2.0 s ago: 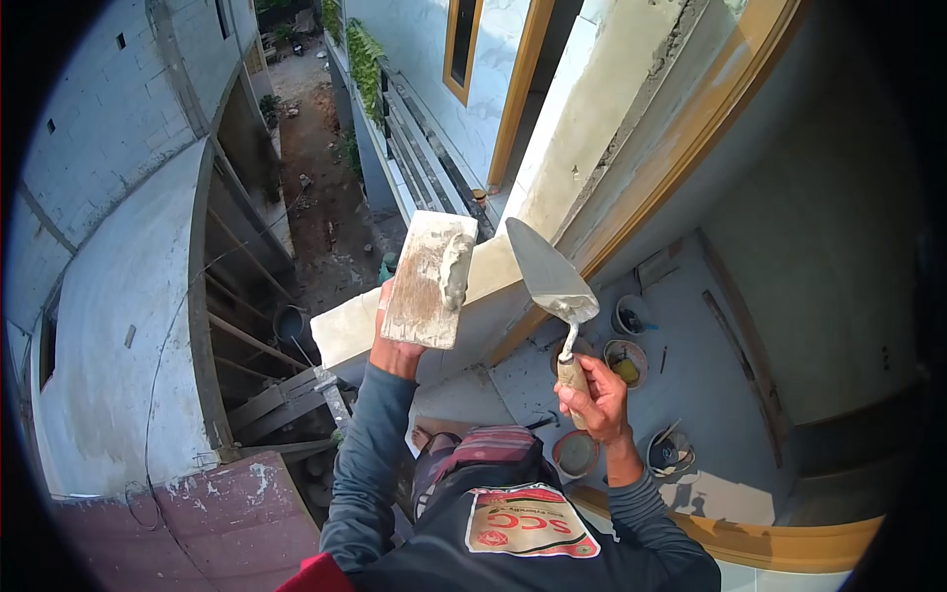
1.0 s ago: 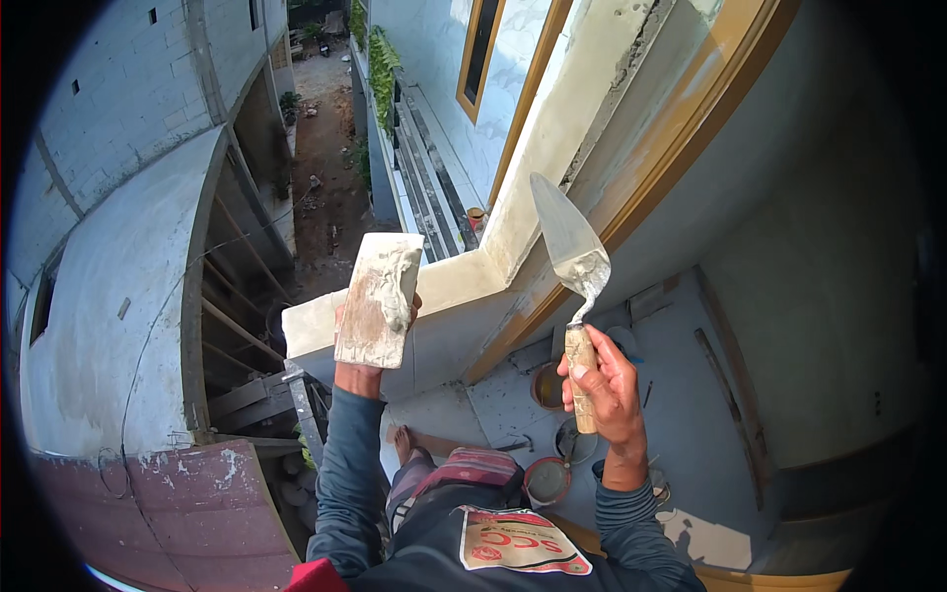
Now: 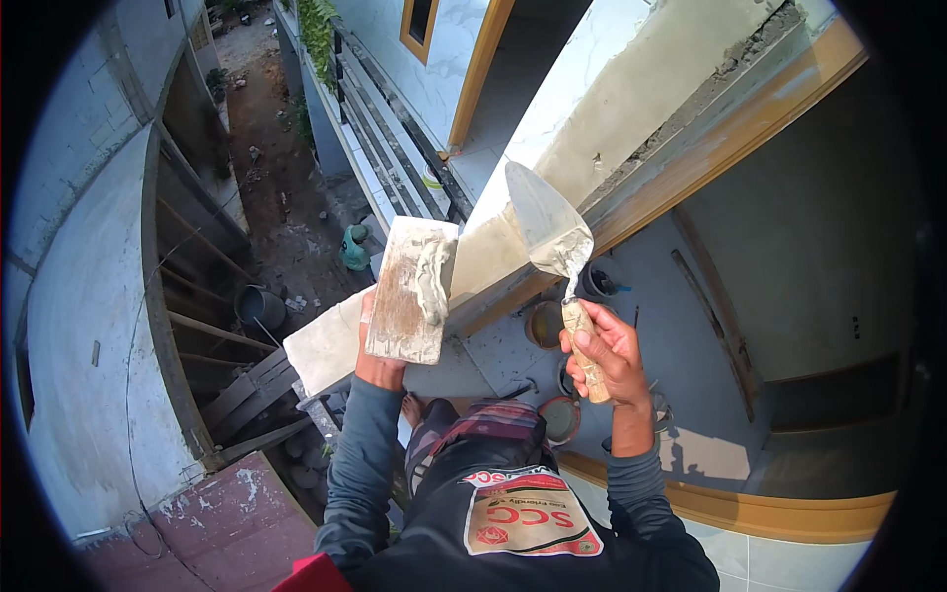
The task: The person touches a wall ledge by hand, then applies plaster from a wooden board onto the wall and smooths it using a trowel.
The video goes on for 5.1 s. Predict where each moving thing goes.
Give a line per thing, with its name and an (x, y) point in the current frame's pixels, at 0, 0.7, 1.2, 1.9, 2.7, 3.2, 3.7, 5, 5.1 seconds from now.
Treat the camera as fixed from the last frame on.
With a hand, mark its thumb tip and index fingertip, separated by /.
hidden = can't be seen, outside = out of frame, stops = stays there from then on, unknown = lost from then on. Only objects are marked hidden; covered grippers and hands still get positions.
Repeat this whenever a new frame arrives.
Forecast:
wooden plaster board: (413, 290) (411, 276) (415, 261) (427, 287) (449, 264) (462, 289) (447, 291) (479, 270) (477, 271)
steel trowel with wooden handle: (564, 260) (510, 277) (476, 242) (489, 216) (541, 314) (628, 263) (629, 248) (557, 320) (574, 297)
left hand: (379, 281)/(411, 261) (371, 266)/(403, 244) (388, 238)/(402, 210) (389, 279)/(417, 262) (437, 249)/(464, 223) (435, 272)/(472, 245) (415, 282)/(448, 260) (446, 259)/(476, 247) (445, 262)/(475, 251)
right hand: (578, 332)/(564, 300) (556, 318)/(524, 309) (508, 265)/(486, 270) (514, 243)/(494, 249) (545, 369)/(559, 338) (611, 332)/(615, 300) (609, 321)/(615, 288) (574, 370)/(585, 339) (578, 359)/(590, 326)

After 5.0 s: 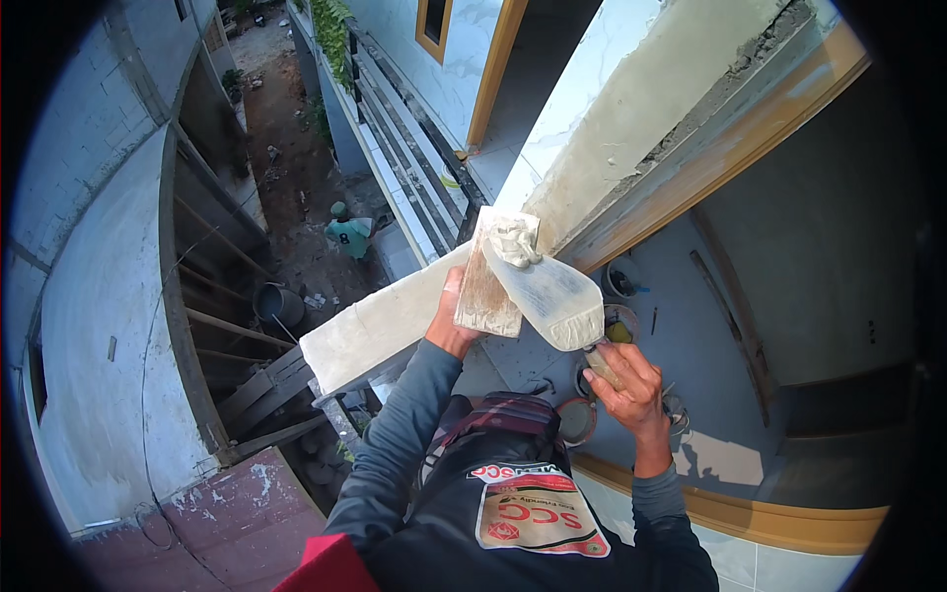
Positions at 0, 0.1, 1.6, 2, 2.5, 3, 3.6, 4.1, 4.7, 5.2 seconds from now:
wooden plaster board: (497, 272) (495, 274) (453, 273) (403, 263) (431, 288) (464, 275) (483, 285) (458, 295) (461, 290) (456, 281)
steel trowel with wooden handle: (574, 323) (591, 300) (526, 319) (586, 314) (582, 321) (570, 369) (573, 349) (581, 343) (587, 333) (686, 247)
left hand: (464, 261)/(494, 249) (463, 264)/(493, 253) (425, 261)/(453, 238) (389, 245)/(435, 232) (420, 272)/(456, 258) (431, 268)/(461, 254) (452, 273)/(475, 267) (427, 287)/(453, 273) (429, 281)/(457, 267) (424, 272)/(454, 251)
right hand: (590, 373)/(601, 342) (594, 362)/(607, 329) (598, 350)/(555, 347) (616, 373)/(591, 350) (574, 376)/(578, 350) (587, 406)/(594, 379) (591, 375)/(598, 356) (586, 372)/(598, 356) (585, 368)/(601, 352) (661, 318)/(665, 287)

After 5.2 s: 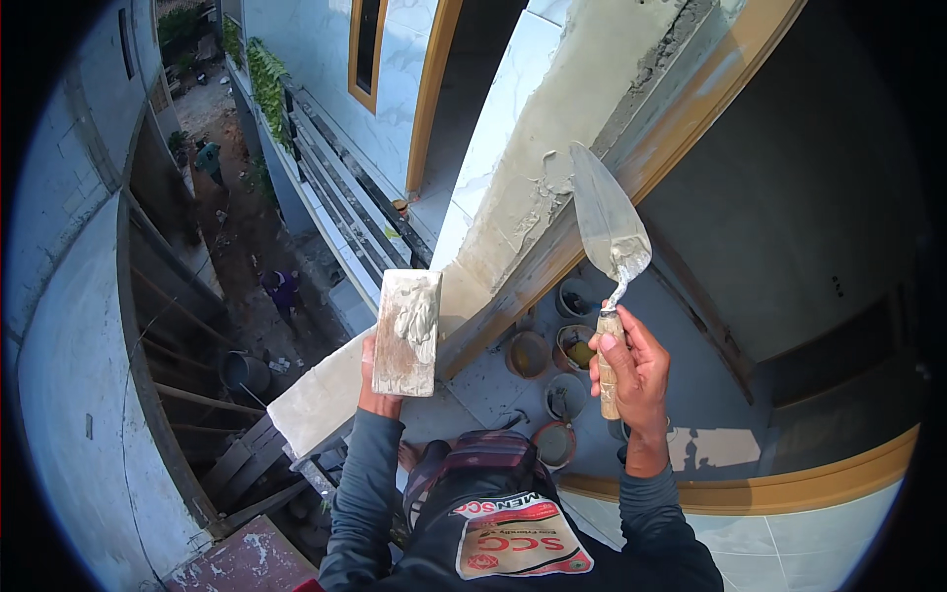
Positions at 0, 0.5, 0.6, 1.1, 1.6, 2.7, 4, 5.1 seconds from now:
wooden plaster board: (407, 332) (408, 335) (406, 337) (402, 344) (411, 351) (648, 365) (651, 365) (646, 375)
steel trowel with wooden handle: (618, 262) (570, 292) (600, 269) (565, 303) (562, 304) (705, 365) (709, 360) (705, 368)
left hand: (375, 327)/(401, 303) (376, 332)/(401, 307) (373, 333)/(398, 309) (369, 340)/(392, 322) (382, 345)/(407, 326) (488, 287)/(449, 236) (543, 335)/(516, 279) (430, 263)/(401, 233)
right hand: (604, 335)/(605, 304) (571, 342)/(568, 322) (588, 335)/(590, 307) (560, 354)/(564, 332) (541, 377)/(554, 348) (643, 387)/(653, 371) (652, 383)/(664, 364) (645, 399)/(661, 373)

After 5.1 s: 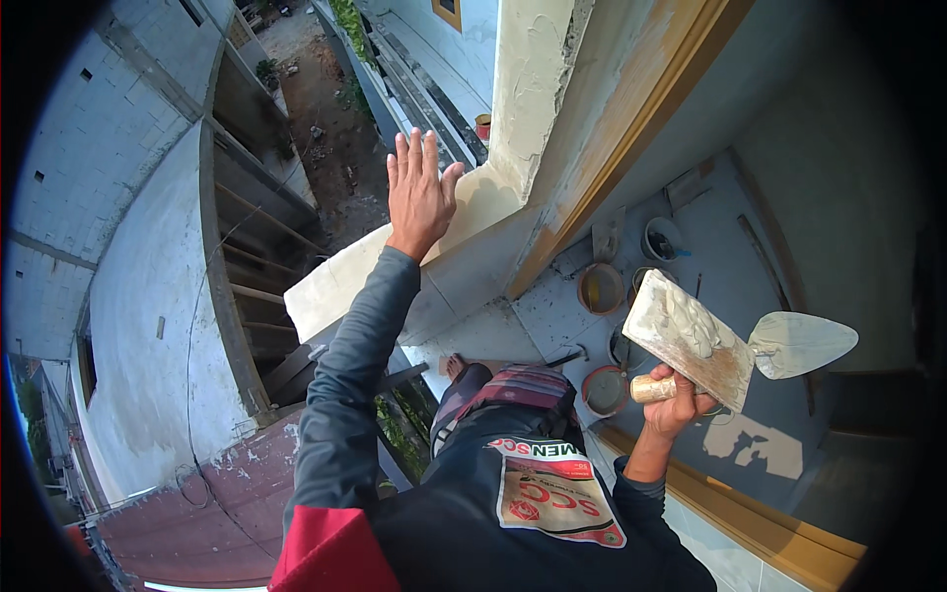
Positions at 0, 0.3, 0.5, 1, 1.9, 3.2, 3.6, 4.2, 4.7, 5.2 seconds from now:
wooden plaster board: (688, 339) (692, 342) (692, 345) (699, 339) (697, 341) (686, 338) (635, 325) (433, 259) (433, 266) (441, 262)
steel trowel with wooden handle: (759, 354) (758, 356) (757, 361) (761, 358) (759, 360) (756, 359) (730, 330) (578, 233) (670, 135) (559, 249)
left hand: (459, 165)/(432, 135) (493, 232)/(494, 192) (420, 266)/(417, 228) (312, 285)/(290, 259) (333, 303)/(301, 268) (461, 161)/(438, 128) (558, 330)/(556, 278) (409, 290)/(400, 239) (402, 276)/(413, 235) (408, 266)/(428, 226)
right hand: (678, 368)/(707, 342) (683, 365)/(708, 346) (688, 368)/(706, 355) (695, 360)/(704, 349) (689, 366)/(711, 350) (673, 368)/(709, 338) (618, 369)/(654, 325) (551, 302)/(558, 279) (608, 230)/(634, 202) (541, 303)/(556, 289)

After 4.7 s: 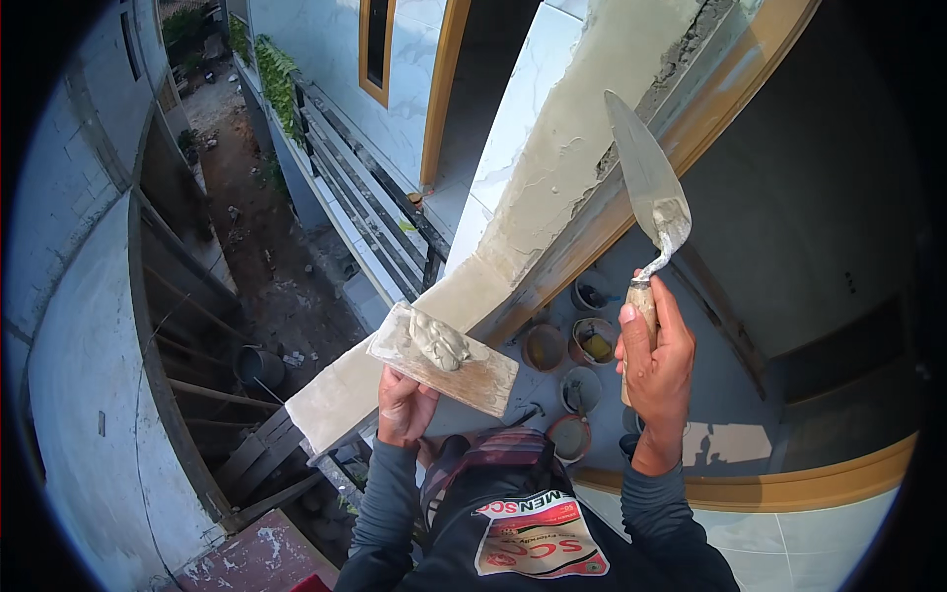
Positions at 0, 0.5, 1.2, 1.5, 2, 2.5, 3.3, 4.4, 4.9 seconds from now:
wooden plaster board: (442, 360) (448, 355) (457, 360) (464, 352) (471, 344) (460, 352) (462, 365) (435, 366) (446, 334)
steel trowel with wooden handle: (661, 232) (551, 326) (553, 316) (566, 337) (551, 381) (569, 326) (555, 317) (497, 379) (563, 394)
left hand: (418, 373)/(414, 331) (422, 363)/(426, 320) (429, 364)/(440, 323) (434, 352)/(448, 318) (444, 340)/(471, 317) (429, 348)/(453, 323) (431, 357)/(453, 332) (411, 350)/(437, 328) (412, 333)/(440, 314)
right hand: (625, 311)/(633, 284) (546, 375)/(552, 360) (552, 361)/(557, 346) (569, 400)/(575, 370) (580, 409)/(581, 387) (569, 376)/(572, 353) (556, 359)/(560, 343) (561, 392)/(525, 407) (596, 423)/(594, 396)

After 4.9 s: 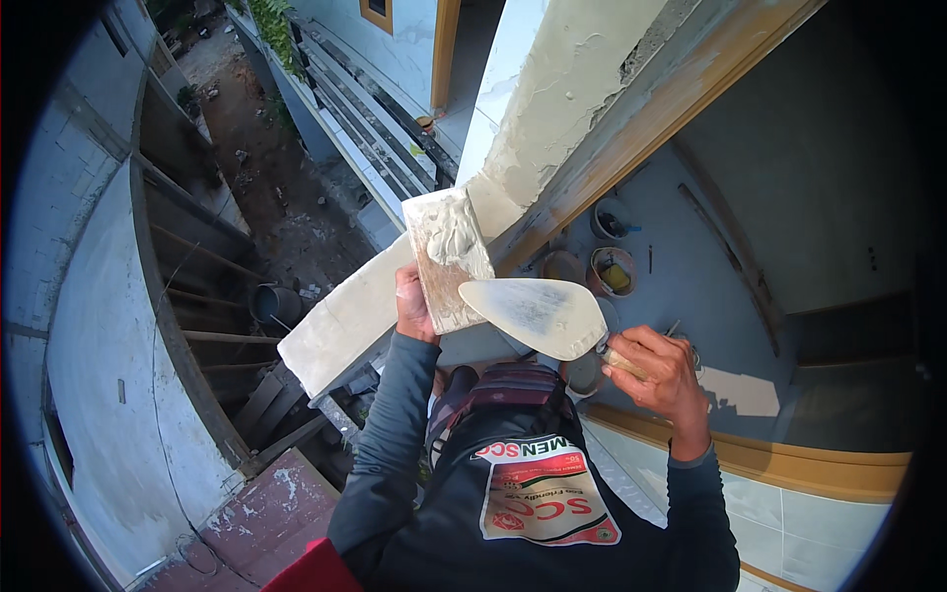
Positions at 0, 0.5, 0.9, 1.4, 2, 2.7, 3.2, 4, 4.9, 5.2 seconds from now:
wooden plaster board: (450, 260) (473, 264) (468, 254) (454, 259) stops
steel trowel with wooden handle: (577, 332) (591, 305) (612, 233) (594, 241) (618, 227) (577, 259) (580, 264) (569, 246) (574, 257) (588, 236)
left hand: (413, 260)/(443, 239) (437, 262)/(468, 239) (431, 251)/(460, 229) (418, 257)/(446, 232) (414, 254)/(442, 230) (408, 257)/(436, 230) (407, 259)/(433, 232) (407, 257)/(438, 227) (415, 255)/(445, 230) (417, 256)/(445, 231)
right hand: (612, 367)/(611, 338) (604, 346)/(611, 316) (609, 298)/(613, 271) (591, 296)/(597, 275) (604, 299)/(611, 271) (576, 306)/(584, 287) (582, 311)/(588, 293) (568, 299)/(576, 277) (575, 306)/(582, 289) (585, 297)/(592, 273)

